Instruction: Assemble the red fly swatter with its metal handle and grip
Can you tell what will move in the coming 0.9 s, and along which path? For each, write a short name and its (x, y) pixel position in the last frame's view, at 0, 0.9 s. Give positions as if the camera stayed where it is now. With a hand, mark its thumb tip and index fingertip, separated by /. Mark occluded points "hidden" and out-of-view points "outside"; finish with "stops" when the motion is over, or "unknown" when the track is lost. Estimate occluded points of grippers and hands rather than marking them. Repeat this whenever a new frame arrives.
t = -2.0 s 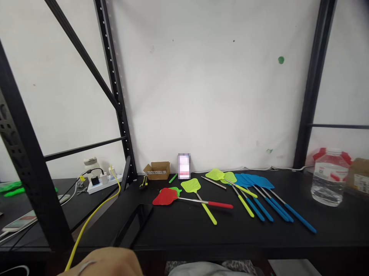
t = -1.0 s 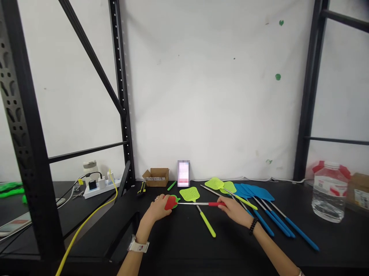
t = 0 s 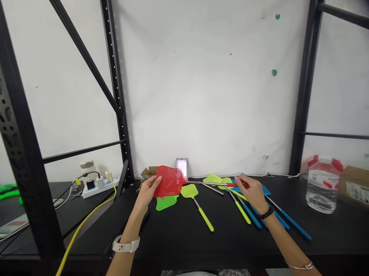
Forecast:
right hand: (235, 179)/(238, 186) (230, 183)/(239, 200)

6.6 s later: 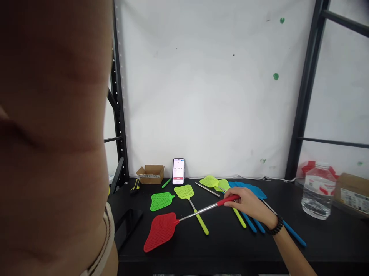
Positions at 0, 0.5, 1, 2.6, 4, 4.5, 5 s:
red fly swatter with metal handle: (193, 215) (193, 214) (195, 213) (192, 219) (191, 227) (194, 233) (192, 231)
right hand: (224, 202)/(225, 202) (225, 202)/(225, 201) (226, 201)/(226, 201) (219, 233)/(218, 232) (216, 227)/(218, 230) (221, 234)/(225, 234) (219, 224)/(222, 234)

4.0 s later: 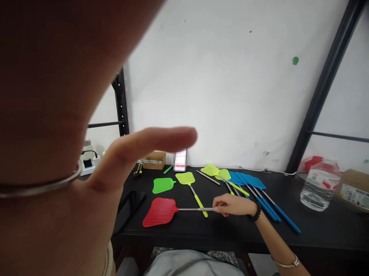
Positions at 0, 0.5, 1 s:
right hand: (215, 210)/(217, 213) (221, 217)/(223, 217) (219, 208)/(221, 217)

